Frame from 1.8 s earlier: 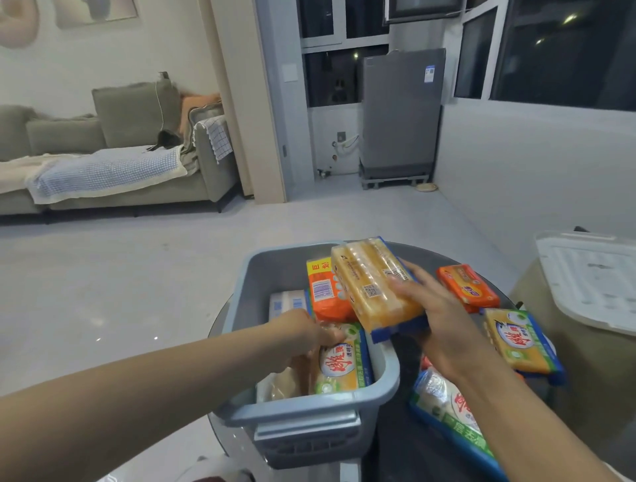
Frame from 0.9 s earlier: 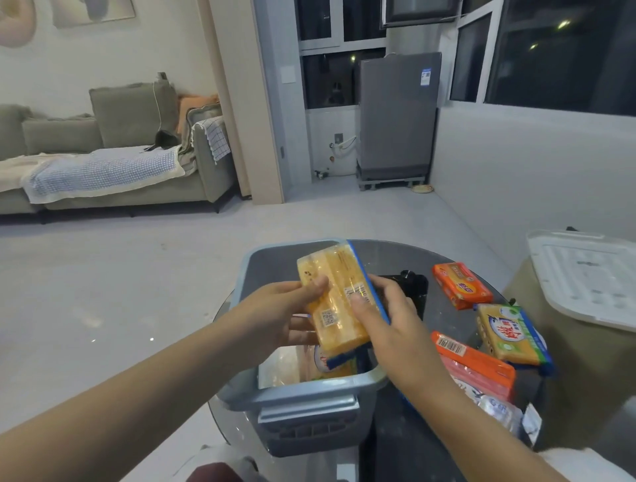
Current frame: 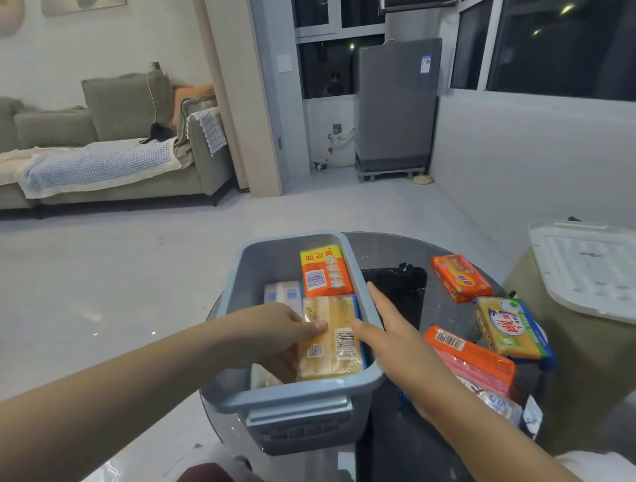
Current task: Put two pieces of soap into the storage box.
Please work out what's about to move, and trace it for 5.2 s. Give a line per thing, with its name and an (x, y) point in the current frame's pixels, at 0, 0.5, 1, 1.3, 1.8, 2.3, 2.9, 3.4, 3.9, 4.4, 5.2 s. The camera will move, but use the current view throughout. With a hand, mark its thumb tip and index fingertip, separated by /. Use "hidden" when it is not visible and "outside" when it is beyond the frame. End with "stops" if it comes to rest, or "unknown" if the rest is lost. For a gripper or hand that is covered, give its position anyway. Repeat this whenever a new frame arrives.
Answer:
white soap in blue-green wrapper: (492, 402) (492, 402) (492, 402) (492, 402) (473, 410) (482, 394) (458, 338) (445, 334) (491, 344) (381, 298) (276, 272)
yellow soap with round logo: (512, 328) (512, 328) (512, 328) (512, 328) (512, 328) (512, 328) (509, 327) (511, 326) (571, 320) (482, 286) (372, 265)
left hand: (329, 321)/(321, 350) (333, 315)/(323, 345) (360, 300)/(368, 278) (448, 316)/(458, 285) (443, 372)/(424, 347) (460, 378)/(436, 341) (461, 345)/(449, 325) (451, 339)/(434, 320) (493, 346)/(472, 322) (380, 298)/(369, 273) (280, 259)/(267, 261)
right hand: (349, 314)/(359, 274) (353, 308)/(359, 273) (418, 322)/(403, 308) (477, 342)/(465, 336) (491, 410)/(507, 401) (496, 419)/(497, 396) (511, 325)/(532, 323) (491, 337)/(518, 331) (554, 326)/(576, 313) (491, 297)/(487, 270) (375, 272)/(386, 238)

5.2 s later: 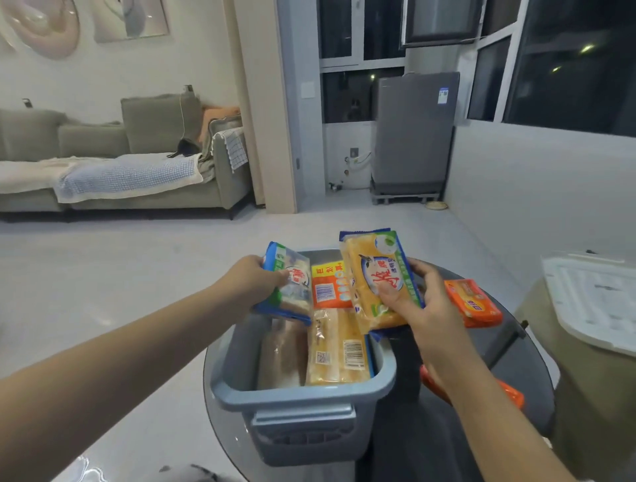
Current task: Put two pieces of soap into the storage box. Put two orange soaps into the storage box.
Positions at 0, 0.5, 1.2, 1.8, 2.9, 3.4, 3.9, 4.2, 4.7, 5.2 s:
white soap in blue-green wrapper: (287, 282) (297, 298) (292, 308) (284, 324) stops
yellow soap with round logo: (380, 279) (376, 279) (339, 275) (280, 282) (279, 289) stops
large orange soap pack: (472, 390) (472, 390) (472, 390) (472, 390) (472, 390) (472, 390) (468, 389) (478, 380) (529, 339) (554, 332)
left hand: (292, 270)/(280, 271) (291, 287)/(288, 285) (292, 257)/(300, 279) (270, 276)/(268, 271) (340, 288)/(343, 259) (477, 344)/(477, 317) (437, 368)/(427, 369) (458, 358)/(451, 347) (493, 296)/(492, 304) (491, 292)/(444, 300)
right hand: (382, 285)/(395, 255) (379, 287)/(394, 259) (339, 267)/(355, 247) (285, 273)/(294, 278) (390, 294)/(382, 280) (504, 350)/(494, 343) (473, 389)/(482, 375) (479, 386)/(485, 370) (531, 322)/(527, 331) (565, 313)/(565, 324)

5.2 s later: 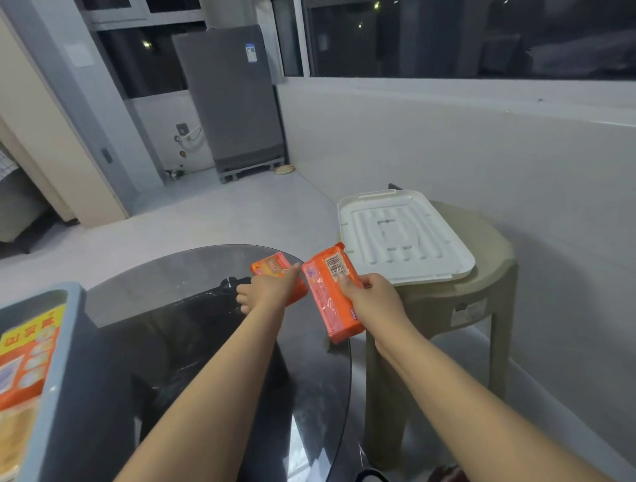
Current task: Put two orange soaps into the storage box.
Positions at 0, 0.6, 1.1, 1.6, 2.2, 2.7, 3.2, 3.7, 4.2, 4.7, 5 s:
large orange soap pack: (334, 293) (341, 282) (299, 279) (145, 330) (24, 376) (21, 389) (10, 408) outside outside (143, 314) (143, 314)
small orange soap pack: (279, 275) (284, 279) (191, 281) outside outside outside outside hidden hidden hidden hidden
blue-gray storage box: (50, 393) (50, 393) (50, 393) (50, 393) (50, 393) (50, 393) (50, 393) (50, 393) (50, 393) (77, 445) (119, 405)
left hand: (294, 262)/(259, 284) (294, 273)/(263, 266) (197, 268)/(149, 266) outside outside outside outside outside outside outside outside
right hand: (339, 269)/(347, 277) (348, 260)/(353, 270) (297, 261)/(306, 265) (71, 346)/(128, 318) outside outside outside outside outside outside (119, 361)/(133, 310)

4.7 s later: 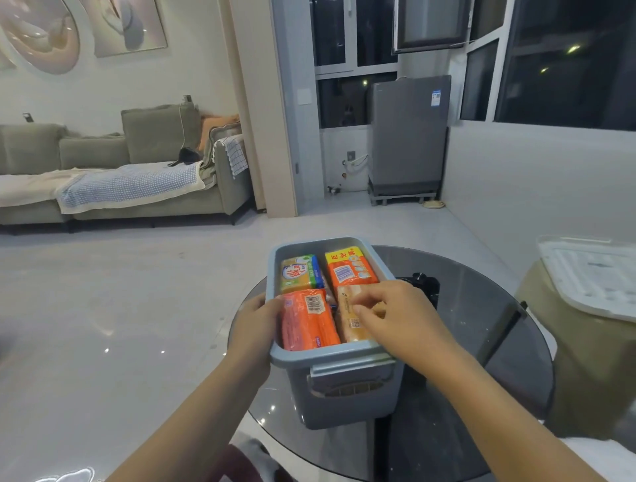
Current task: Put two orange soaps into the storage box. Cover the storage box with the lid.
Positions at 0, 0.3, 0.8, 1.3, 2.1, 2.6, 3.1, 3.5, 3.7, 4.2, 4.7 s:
blue-gray storage box: (340, 333) (370, 320) (387, 300) (376, 286) (376, 287) stops
white lid with handle: (593, 276) (593, 276) (593, 276) (593, 276) (593, 276) (593, 276) outside (613, 252) (561, 217) (457, 162) (380, 196)
left hand: (281, 296)/(287, 300) (320, 293)/(312, 288) (338, 264)/(331, 279) (352, 263)/(348, 271) (397, 269)/(398, 283) (526, 298)/(532, 302) (589, 296)/(593, 309) (579, 245)/(582, 262) (546, 213)/(539, 230) (459, 169)/(431, 161) (339, 203)/(310, 188)
right hand: (350, 301)/(346, 294) (421, 280)/(425, 256) (420, 294)/(477, 272) (441, 261)/(449, 243) (457, 253)/(455, 243) (594, 302)/(585, 295) (632, 317)/(622, 315) (611, 280)/(610, 264) (573, 253)/(573, 243) (525, 171)/(512, 170) (486, 179)/(464, 179)

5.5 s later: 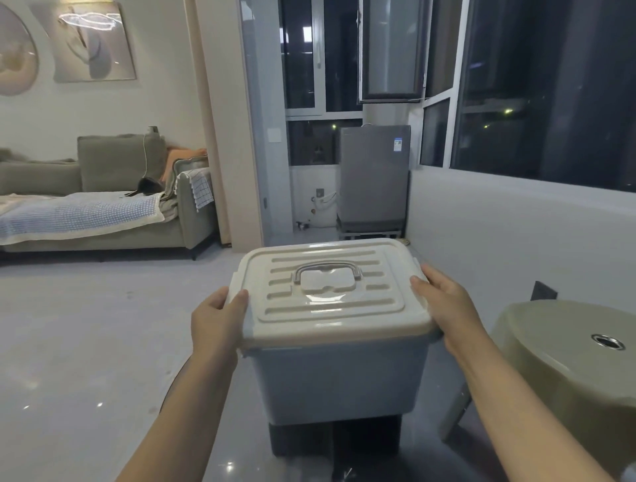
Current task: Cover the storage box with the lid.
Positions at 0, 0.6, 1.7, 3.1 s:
white lid with handle: (331, 290) (337, 309) stops
left hand: (242, 293)/(251, 295) (255, 314)/(259, 316) (255, 312)/(256, 315) (255, 309)/(262, 304)
right hand: (411, 278)/(410, 262) (420, 300)/(410, 300) (414, 301)/(412, 299) (419, 286)/(432, 277)

